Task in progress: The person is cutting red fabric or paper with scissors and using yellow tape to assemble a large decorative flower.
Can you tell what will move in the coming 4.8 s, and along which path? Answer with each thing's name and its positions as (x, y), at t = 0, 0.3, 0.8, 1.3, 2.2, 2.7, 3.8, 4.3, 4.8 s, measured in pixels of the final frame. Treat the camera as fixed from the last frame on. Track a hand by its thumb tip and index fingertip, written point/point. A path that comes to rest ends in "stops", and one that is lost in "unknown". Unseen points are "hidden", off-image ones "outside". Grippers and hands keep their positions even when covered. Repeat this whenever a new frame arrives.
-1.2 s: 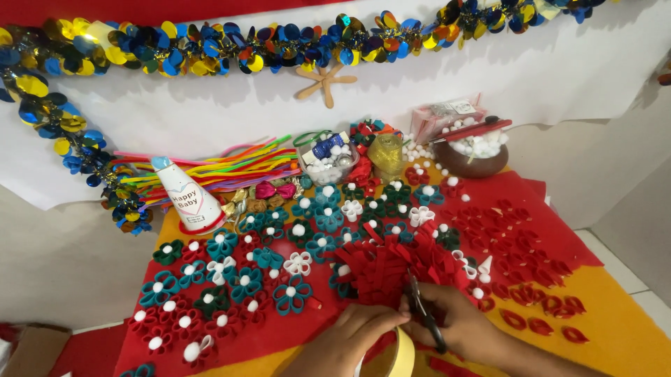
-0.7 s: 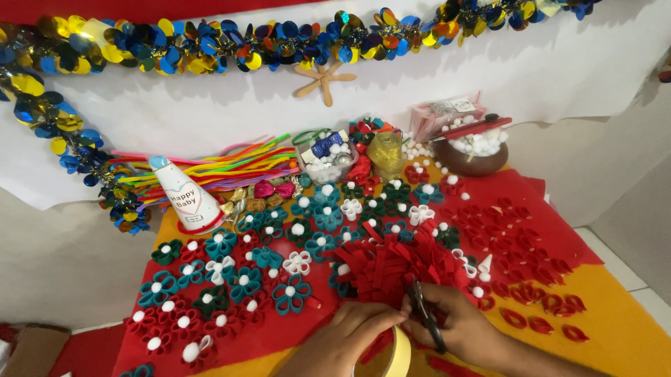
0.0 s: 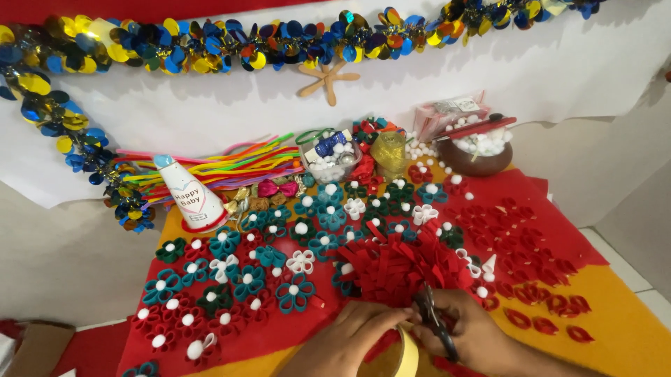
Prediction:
yellow tape roll: (394, 353) (392, 352) (382, 342) (374, 332) (368, 341) (382, 361) (341, 337) stops
black-handled scissors: (434, 318) (437, 320) (441, 317) (445, 311) (459, 293) (437, 290) (422, 322) (426, 322) (432, 325)
left hand: (382, 354)/(407, 313) (372, 358)/(403, 305) (380, 375)/(392, 308) (373, 361)/(385, 300) (374, 373)/(383, 298) (369, 362)/(410, 318) (344, 365)/(367, 281) (351, 370)/(369, 295) (354, 372)/(370, 301)
right hand: (419, 338)/(421, 328) (423, 336)/(422, 327) (425, 335)/(424, 326) (425, 328)/(428, 322) (436, 315)/(434, 310) (418, 312)/(413, 311) (416, 346)/(417, 345) (418, 344)/(428, 349) (422, 345)/(439, 350)

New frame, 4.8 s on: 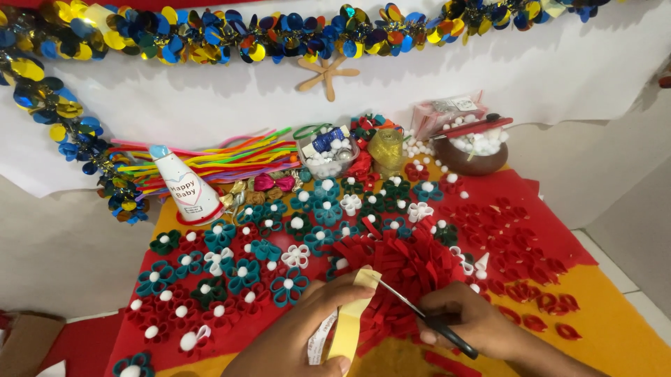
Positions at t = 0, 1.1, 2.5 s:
left hand: (353, 363)/(369, 294) (350, 368)/(369, 301) (338, 363)/(360, 288)

